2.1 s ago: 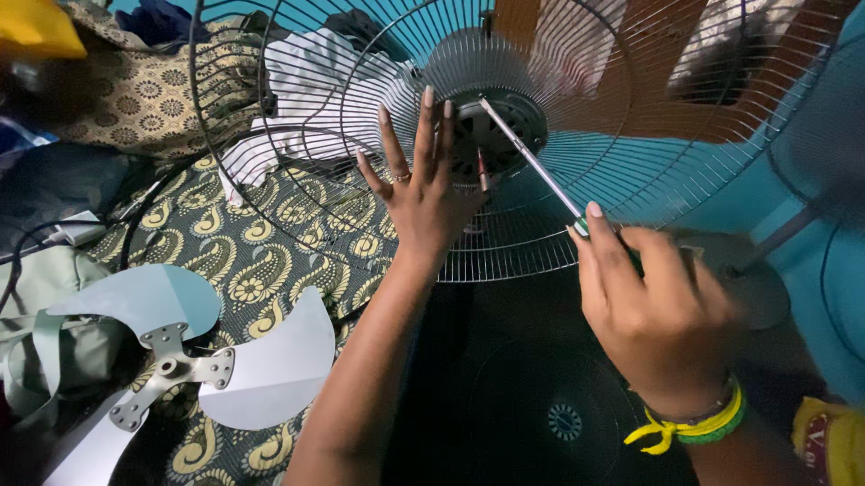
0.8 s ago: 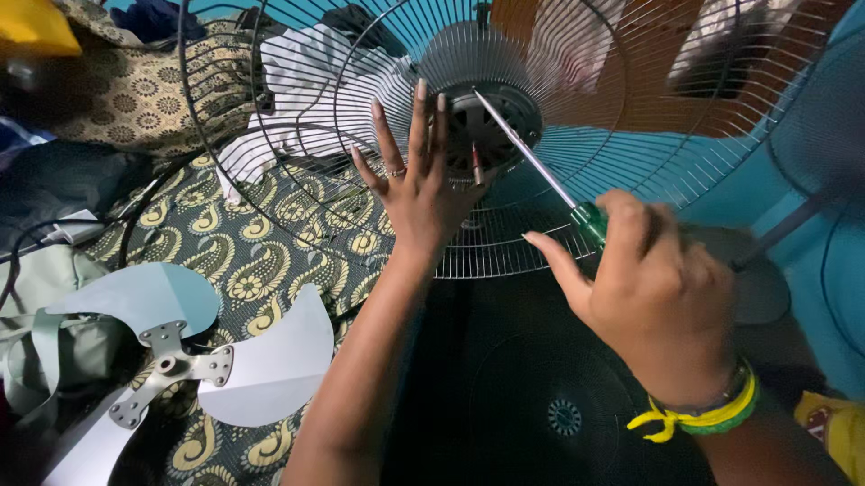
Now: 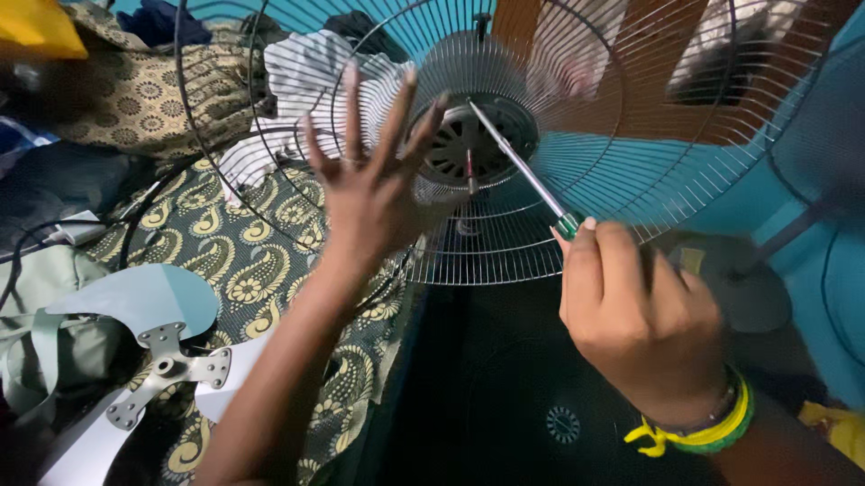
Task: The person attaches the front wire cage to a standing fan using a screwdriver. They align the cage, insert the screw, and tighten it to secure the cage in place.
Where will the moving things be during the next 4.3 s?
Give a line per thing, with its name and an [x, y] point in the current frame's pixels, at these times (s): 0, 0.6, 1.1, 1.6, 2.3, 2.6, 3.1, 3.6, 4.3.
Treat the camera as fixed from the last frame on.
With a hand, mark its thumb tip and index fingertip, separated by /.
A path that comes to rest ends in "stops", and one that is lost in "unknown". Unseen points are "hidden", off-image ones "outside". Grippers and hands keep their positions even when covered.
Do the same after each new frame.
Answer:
green-handled screwdriver: [554, 208] [531, 219] [569, 207] [557, 227] [533, 202] [532, 198] [546, 193] [547, 188] [599, 246]
standing fan head with wire cage: [476, 116] [463, 116] [467, 114] [473, 125] [466, 115] [463, 111] [461, 109] [475, 113] [476, 134]
left hand: [456, 194]/[426, 99] [220, 28]/outside [251, 57]/[244, 26] [282, 59]/[259, 21] [280, 29]/outside [254, 29]/[251, 24] [275, 34]/[275, 3] [268, 33]/[274, 19] [300, 187]/[205, 188]
right hand: [577, 235]/[594, 228] [544, 258]/[570, 245] [587, 243]/[608, 239] [557, 250]/[593, 232] [587, 262]/[544, 208] [590, 258]/[547, 209] [566, 254]/[561, 206] [551, 233]/[550, 187] [602, 292]/[617, 259]

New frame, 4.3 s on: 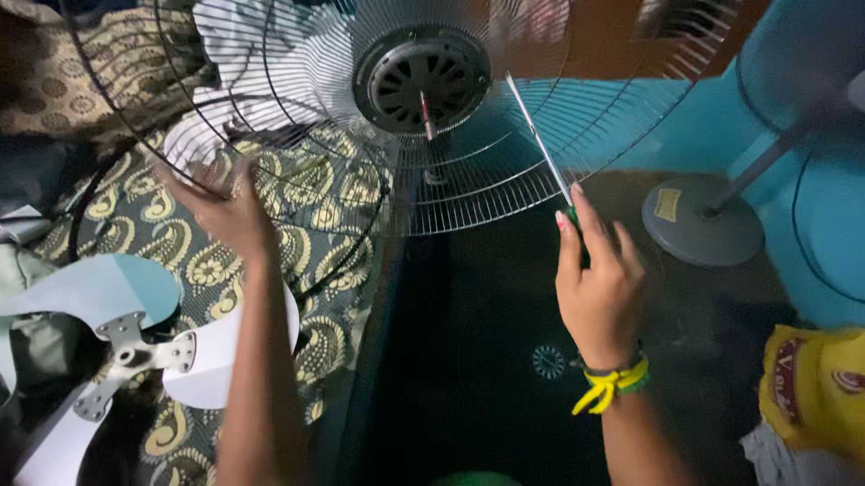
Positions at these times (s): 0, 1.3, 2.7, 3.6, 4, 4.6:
green-handled screwdriver: [556, 177] [533, 183] [531, 178] [518, 183] [509, 187] [504, 191]
left hand: [250, 150]/[143, 155] [337, 216]/[334, 202] [337, 217]/[336, 203] stops
right hand: [562, 223]/[574, 188] [540, 225]/[548, 194] [555, 254]/[569, 257] [517, 266]/[526, 261] [507, 274]/[517, 263] [498, 290]/[494, 287]

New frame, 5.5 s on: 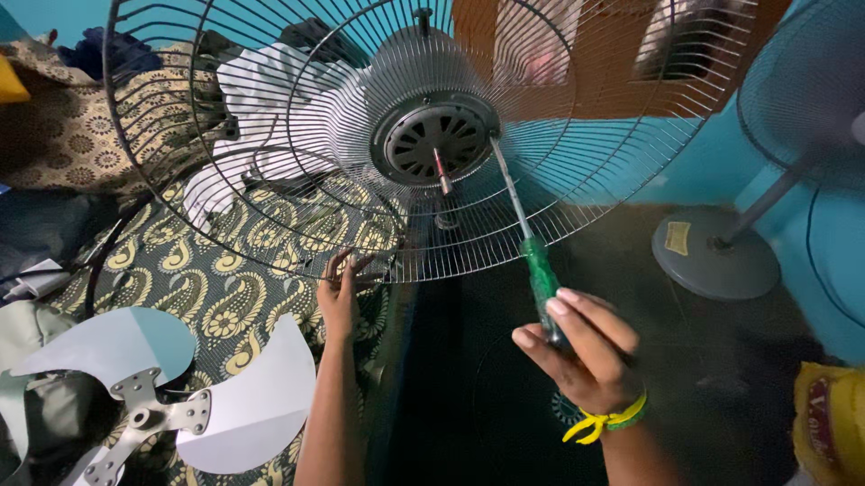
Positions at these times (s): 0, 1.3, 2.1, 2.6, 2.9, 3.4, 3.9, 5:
green-handled screwdriver: [528, 239] [559, 231] [553, 234] [508, 259] [609, 247] [574, 254] [563, 244] [558, 244]
right hand: [524, 329]/[516, 333] [576, 313]/[570, 312] [553, 301]/[591, 292] [513, 287]/[544, 273] [644, 320]/[684, 318] [584, 310]/[603, 307] [569, 297]/[576, 291] [564, 300]/[573, 294]

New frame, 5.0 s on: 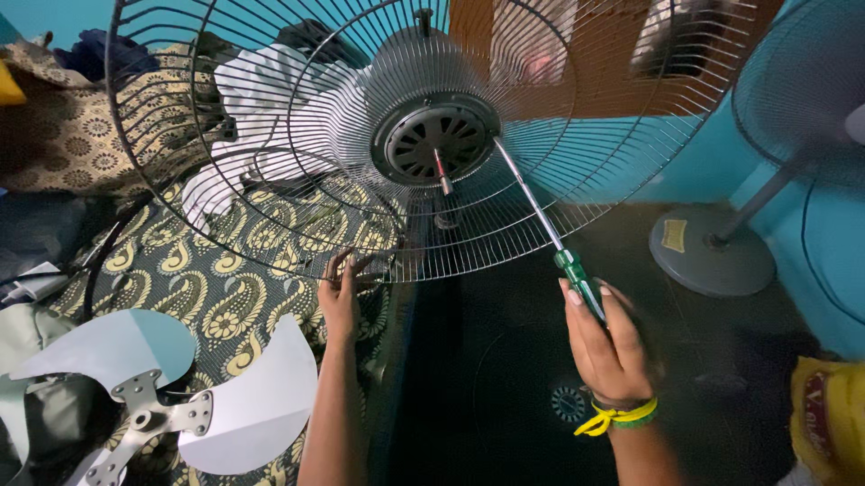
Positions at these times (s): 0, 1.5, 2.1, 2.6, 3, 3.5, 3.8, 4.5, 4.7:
green-handled screwdriver: [556, 242] [551, 244] [554, 244] [550, 243] [550, 241] [540, 236] [553, 228] [573, 240] [572, 239]
right hand: [562, 297]/[571, 291] [560, 305]/[567, 298] [561, 302]/[567, 298] [558, 303]/[565, 298] [554, 297]/[551, 289] [529, 317]/[539, 308] [556, 273]/[583, 270] [588, 291]/[609, 280] [587, 288]/[607, 277]

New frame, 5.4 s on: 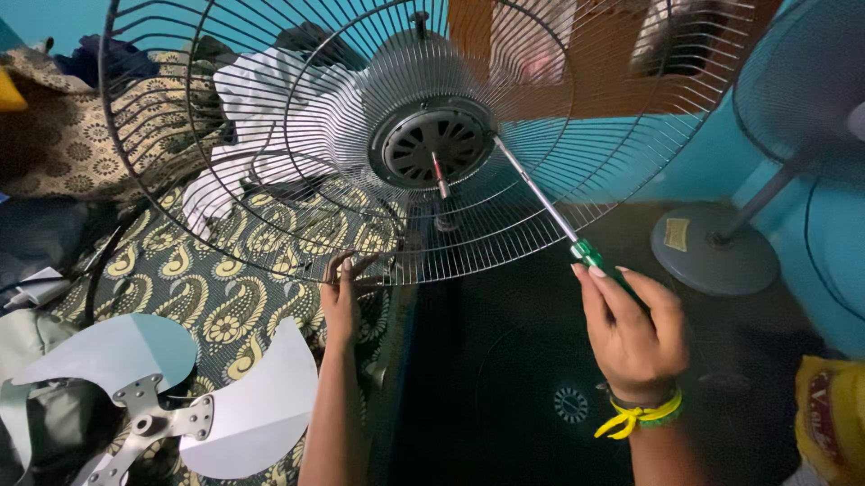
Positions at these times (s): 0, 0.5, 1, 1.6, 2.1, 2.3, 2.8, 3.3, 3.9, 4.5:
green-handled screwdriver: [570, 235] [569, 236] [567, 235] [561, 234] [557, 226] [549, 225] [571, 220] [576, 204] [571, 192] [572, 214]
left hand: [345, 263]/[352, 253] [346, 263]/[354, 253] [347, 262]/[354, 253] [351, 256]/[350, 245] [366, 268]/[350, 237] stops
right hand: [577, 279]/[598, 272] [577, 283]/[597, 272] [570, 284]/[590, 270] [575, 288]/[577, 272] [590, 257]/[574, 230] [567, 257]/[566, 230] [571, 246]/[595, 214] [579, 224]/[594, 208] [583, 216]/[591, 191] [581, 247]/[581, 212]

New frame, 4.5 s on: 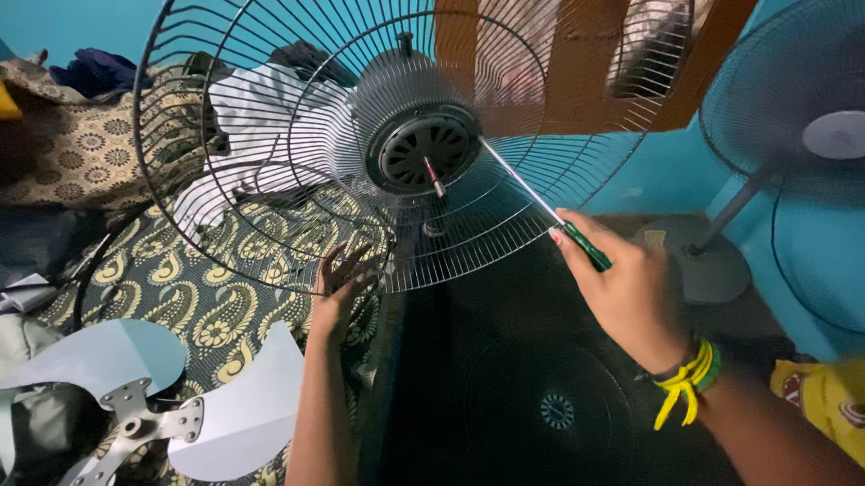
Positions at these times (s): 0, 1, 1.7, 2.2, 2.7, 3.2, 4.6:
green-handled screwdriver: [551, 212] [547, 218] [527, 225] [525, 223] [524, 223] [522, 223] [519, 201]
right hand: [561, 242]/[560, 210] [560, 249]/[558, 216] [541, 270]/[542, 230] [537, 270]/[535, 231] [538, 272]/[535, 232] [535, 272]/[531, 231] [525, 228]/[524, 195]

